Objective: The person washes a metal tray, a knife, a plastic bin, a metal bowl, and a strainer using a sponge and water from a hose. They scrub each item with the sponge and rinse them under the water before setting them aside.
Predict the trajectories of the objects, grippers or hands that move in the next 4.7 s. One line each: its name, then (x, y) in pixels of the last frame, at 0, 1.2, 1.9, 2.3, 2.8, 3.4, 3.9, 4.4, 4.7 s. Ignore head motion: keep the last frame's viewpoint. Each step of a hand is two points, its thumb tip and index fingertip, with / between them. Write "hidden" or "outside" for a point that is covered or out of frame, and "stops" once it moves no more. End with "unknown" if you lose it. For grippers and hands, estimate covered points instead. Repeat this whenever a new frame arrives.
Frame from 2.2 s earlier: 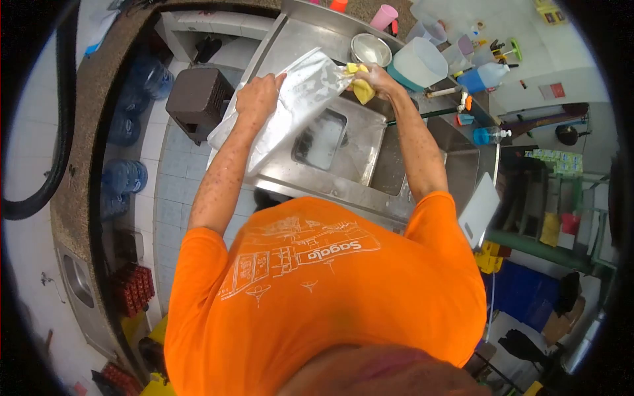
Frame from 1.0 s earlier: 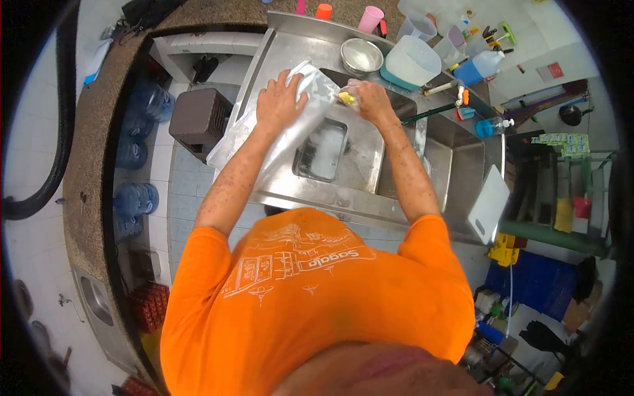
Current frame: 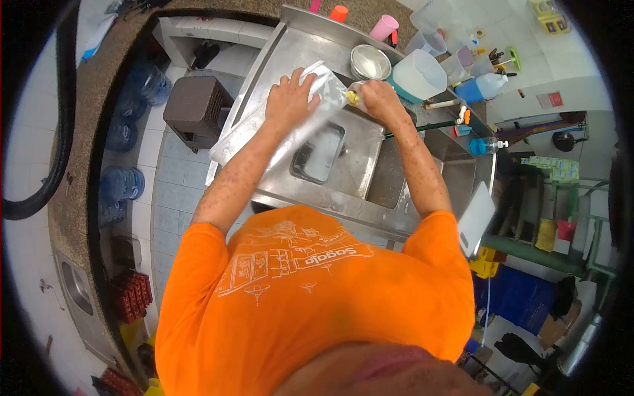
clear plastic bin: (283, 119) (283, 119) (280, 125) (280, 126) (284, 118) (282, 116) (282, 117) (286, 107) (284, 102)
yellow sponge: (353, 97) (349, 84) (328, 102) (316, 80) (308, 62) (276, 97) (285, 66) (258, 165) (283, 114)
left hand: (315, 95)/(311, 77) (315, 98)/(312, 79) (304, 82)/(299, 79) (265, 113)/(255, 113) (245, 128)/(245, 119) (245, 129)/(243, 123) (245, 130)/(239, 131) (238, 128)/(237, 120) (238, 132)/(237, 122)
right hand: (360, 96)/(358, 93) (355, 87)/(354, 80) (306, 102)/(319, 84) (317, 85)/(321, 69) (301, 82)/(305, 72) (278, 91)/(272, 81) (290, 72)/(281, 61) (266, 156)/(261, 143) (282, 123)/(284, 107)

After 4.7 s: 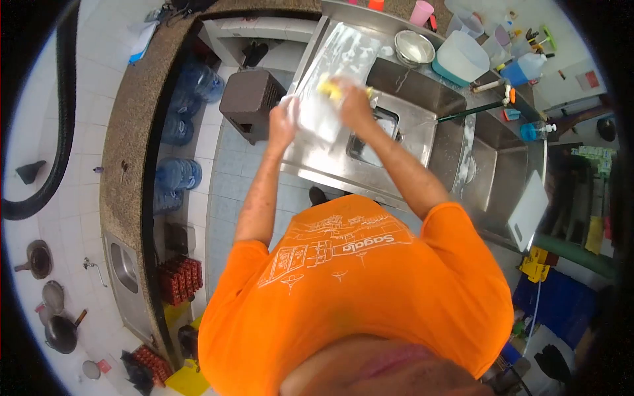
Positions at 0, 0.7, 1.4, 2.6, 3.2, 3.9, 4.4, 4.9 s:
clear plastic bin: (335, 81) (323, 81) (338, 121) (342, 105) (329, 107) (407, 75) (346, 78) (344, 82)
yellow sponge: (335, 90) (333, 108) (345, 104) (341, 110) (394, 89) (367, 103) (412, 59) (349, 56)
left hand: (293, 109)/(292, 101) (301, 59)/(306, 61) (279, 127)/(290, 123) (313, 133)/(328, 129) (307, 141)/(321, 138) (340, 96)/(333, 63) (323, 99)/(344, 77) (327, 104)/(345, 84)
right hand: (334, 98)/(335, 83) (336, 112)/(324, 99) (351, 107)/(348, 93) (352, 112)/(346, 95) (393, 85)/(392, 84) (356, 95)/(365, 88) (397, 64)/(400, 55) (357, 54)/(356, 50)

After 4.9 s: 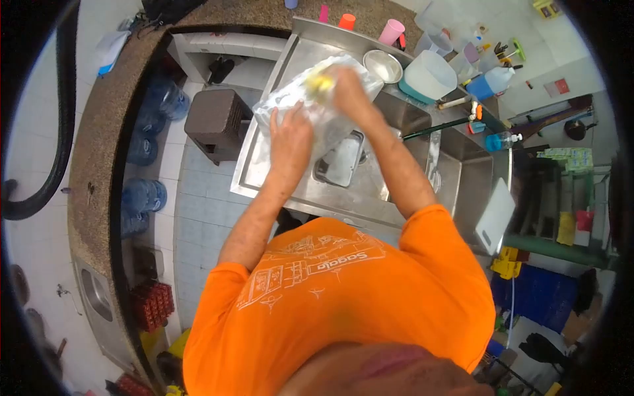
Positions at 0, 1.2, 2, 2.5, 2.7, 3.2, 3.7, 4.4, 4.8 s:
clear plastic bin: (315, 111) (310, 110) (312, 113) (311, 116) (312, 117) (310, 118) (315, 117) (319, 125) (329, 129)
yellow sponge: (320, 83) (347, 60) (350, 59) (376, 58) (356, 67) (358, 73) (419, 71) (358, 75) (317, 88)
left hand: (297, 134)/(315, 113) (302, 132)/(314, 113) (302, 134)/(316, 114) (301, 133)/(314, 114) (302, 132)/(312, 115) (302, 132)/(314, 113) (310, 136)/(316, 113) (305, 137)/(320, 119) (280, 133)/(278, 130)
right hand: (328, 81)/(327, 76) (339, 76)/(345, 58) (342, 71)/(348, 59) (356, 60)/(359, 54) (339, 75)/(346, 65) (349, 70)/(346, 61) (409, 51)/(414, 43) (351, 50)/(357, 55) (314, 101)/(323, 76)

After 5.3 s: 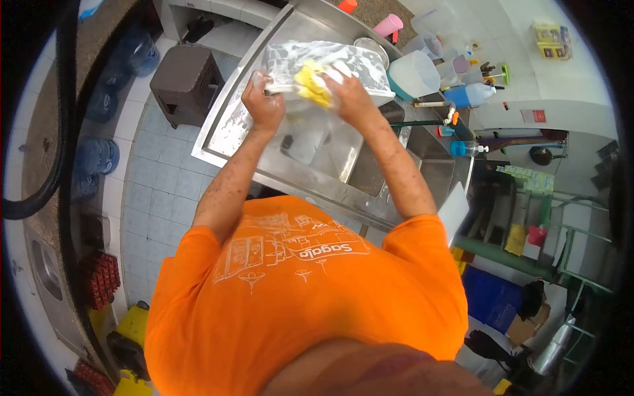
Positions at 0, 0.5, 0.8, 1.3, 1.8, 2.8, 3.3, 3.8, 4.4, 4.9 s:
clear plastic bin: (327, 97) (335, 100) (320, 84) (314, 88) (310, 80) (283, 128) (283, 123) (282, 113) (285, 115) (285, 103)
yellow sponge: (314, 83) (299, 80) (380, 78) (335, 114) (241, 123) (290, 178) (224, 134) (253, 104) (317, 101) (309, 123)
left hand: (272, 86)/(271, 79) (279, 82)/(278, 75) (266, 80)/(266, 72) (269, 83)/(273, 80) (281, 78)/(267, 75) (216, 117)/(211, 114) (215, 120)/(216, 111) (238, 115)/(226, 109) (239, 106)/(232, 100) (238, 105)/(230, 100)
right hand: (328, 94)/(319, 73) (322, 96)/(321, 72) (374, 84)/(380, 72) (340, 110)/(355, 101) (266, 123)/(264, 114) (292, 164)/(289, 162) (247, 131)/(246, 130) (272, 111)/(271, 109) (317, 104)/(318, 104) (324, 125)/(321, 122)

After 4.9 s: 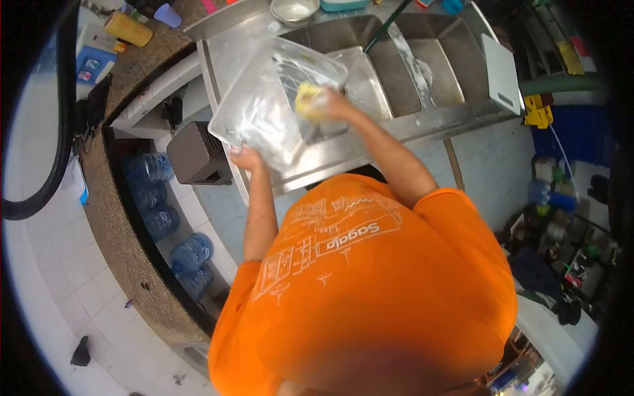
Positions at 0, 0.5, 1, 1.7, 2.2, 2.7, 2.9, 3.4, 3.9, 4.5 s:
clear plastic bin: (277, 104) (276, 78) (342, 78) (347, 103) (354, 96) stops
yellow sponge: (309, 101) (440, 95) outside outside outside outside outside outside (379, 53) (380, 59)
left hand: (242, 144)/(234, 146) (269, 114)/(262, 118) (320, 82)/(312, 82) (321, 104)/(316, 105) (355, 89)/(346, 89) (354, 71)/(359, 74) (357, 67)/(362, 71) (360, 61)/(366, 60) (378, 67)/(382, 69) (378, 71)/(383, 74)
right hand: (308, 104)/(305, 103) (456, 79)/(450, 78) outside (419, 82)/(419, 81) (426, 83)/(425, 85) (383, 73)/(382, 70) (375, 2)/outside outside (385, 55)/(381, 51) (382, 57)/(377, 58)

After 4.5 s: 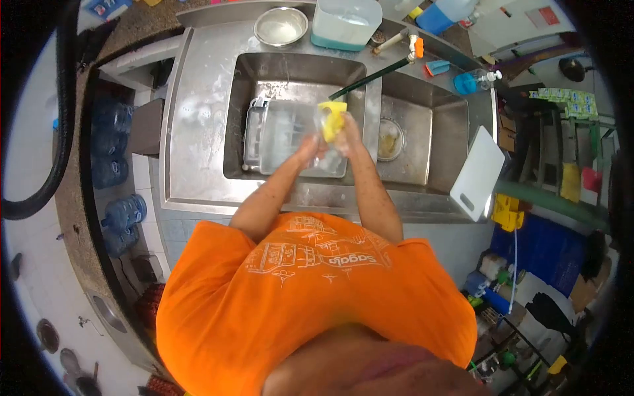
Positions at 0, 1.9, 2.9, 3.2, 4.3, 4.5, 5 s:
yellow sponge: (333, 119) (455, 185) (455, 160) (396, 113) (360, 134) (366, 95) (348, 104)
metal bowl: (389, 140) (389, 139) (425, 116) (400, 131) (347, 111) (359, 126) (363, 107)
left hand: (323, 132)/(328, 136) (392, 155)/(389, 152) (408, 113)/(413, 108) (378, 124)/(372, 115) (323, 99)/(325, 92) (329, 104)/(331, 99) (341, 80)/(350, 83)
right hand: (337, 117)/(332, 115) (456, 183)/(457, 183) (457, 161)/(455, 159) (396, 123)/(396, 115) (361, 127)/(362, 121) (372, 110)/(370, 105) (344, 96)/(340, 92)

